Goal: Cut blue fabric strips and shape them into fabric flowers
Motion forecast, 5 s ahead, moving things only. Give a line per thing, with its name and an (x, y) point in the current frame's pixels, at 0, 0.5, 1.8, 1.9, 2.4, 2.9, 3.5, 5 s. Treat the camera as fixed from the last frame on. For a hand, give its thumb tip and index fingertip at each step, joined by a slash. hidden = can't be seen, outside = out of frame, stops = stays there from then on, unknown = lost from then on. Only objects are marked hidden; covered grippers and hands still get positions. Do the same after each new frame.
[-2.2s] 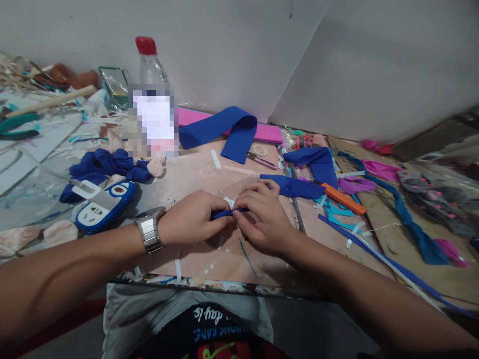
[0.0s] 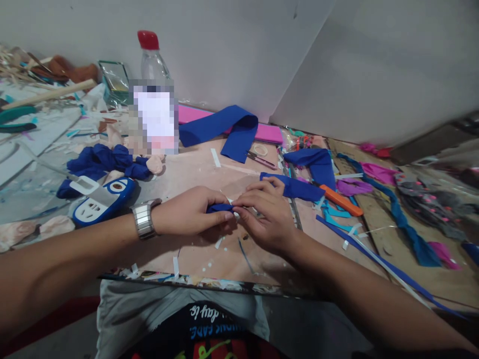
blue fabric strip: (228, 208) (228, 206) (226, 214) (226, 214) (227, 213) (227, 213) (232, 207) (241, 208)
left hand: (236, 218)/(233, 225) (232, 211)/(227, 220) (237, 211)/(226, 222) (238, 212)/(226, 222) (235, 212)/(227, 220) (238, 213)/(228, 221) (229, 207)/(222, 215) (234, 213)/(227, 217)

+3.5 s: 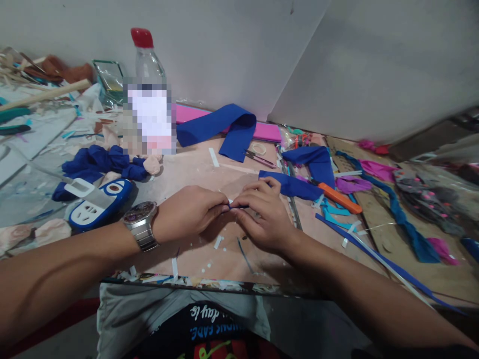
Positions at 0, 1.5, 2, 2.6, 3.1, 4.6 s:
blue fabric strip: (231, 207) (239, 208) (230, 206) (233, 196) (233, 197) (230, 209)
left hand: (228, 207)/(220, 215) (232, 213)/(226, 218) (233, 212)/(226, 223) (223, 205)/(222, 203) (219, 208)/(234, 188) (233, 215)/(227, 225)
right hand: (233, 208)/(233, 208) (238, 208)/(236, 210) (238, 205)/(237, 206) (249, 195)/(250, 199) (246, 198)/(247, 201) (232, 210)/(230, 208)

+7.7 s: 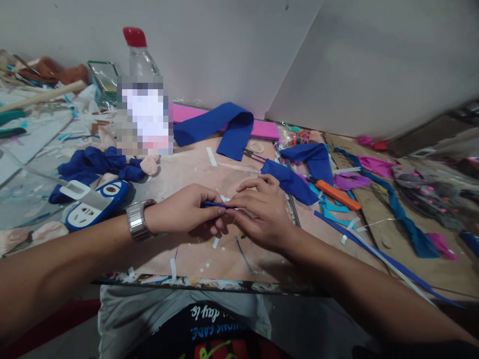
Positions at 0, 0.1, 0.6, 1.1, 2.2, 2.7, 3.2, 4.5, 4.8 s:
left hand: (235, 210)/(229, 224) (236, 213)/(229, 223) (227, 205)/(227, 211) (226, 207)/(226, 209) (224, 213)/(223, 219) (236, 208)/(223, 223) (230, 206)/(219, 220) (230, 207)/(224, 217) (228, 209)/(225, 213)

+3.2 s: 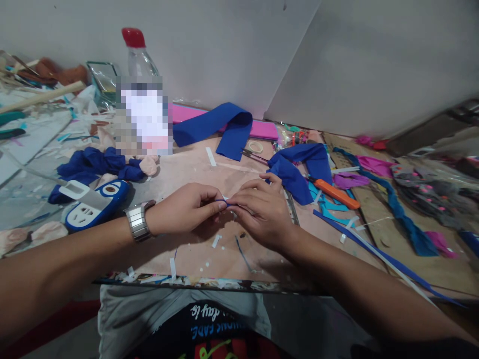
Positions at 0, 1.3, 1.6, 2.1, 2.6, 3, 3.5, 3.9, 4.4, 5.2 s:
blue fabric strip: (226, 202) (230, 204) (231, 204) (229, 204) (238, 206) (238, 206) (228, 205) (234, 204) (236, 205) (236, 211)
left hand: (229, 206)/(218, 220) (229, 207)/(223, 217) (227, 209)/(224, 213) (227, 207)/(226, 212) (238, 205)/(228, 220) (232, 209)/(223, 219) (226, 212)/(228, 210) (227, 208)/(228, 209) (227, 208)/(228, 208) (237, 204)/(228, 225)

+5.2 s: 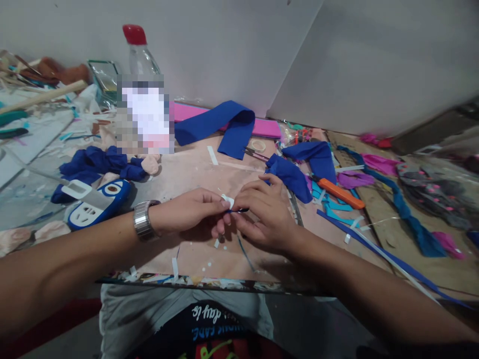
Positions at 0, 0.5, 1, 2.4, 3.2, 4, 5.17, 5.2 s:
blue fabric strip: (239, 210) (238, 209) (238, 207) (235, 203) stops
left hand: (241, 204)/(231, 225) (237, 214)/(223, 223) (232, 210)/(223, 222) (231, 204)/(232, 205) (232, 202)/(235, 201) (231, 202)/(238, 202) stops
right hand: (233, 211)/(234, 212) (235, 211)/(236, 212) (235, 209)/(234, 208) (234, 207)/(234, 207) (234, 206)/(235, 204) (235, 203)/(241, 204) stops

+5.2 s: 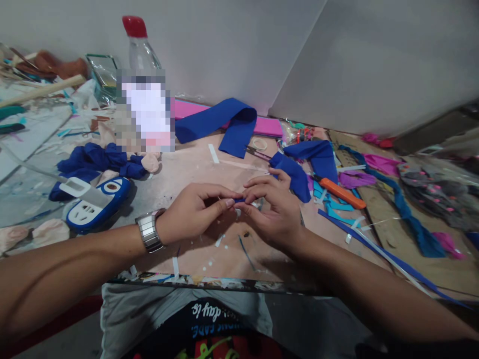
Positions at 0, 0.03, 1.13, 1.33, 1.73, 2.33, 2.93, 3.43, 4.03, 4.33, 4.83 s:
right hand: (237, 201)/(246, 204) (237, 201)/(245, 204) (236, 202)/(235, 199) (236, 201)/(237, 199) (236, 202)/(240, 199) (236, 201)/(241, 197) (236, 201)/(241, 199) (237, 201)/(240, 203) (237, 202)/(233, 198) (237, 202)/(235, 199) (235, 202)/(238, 198)

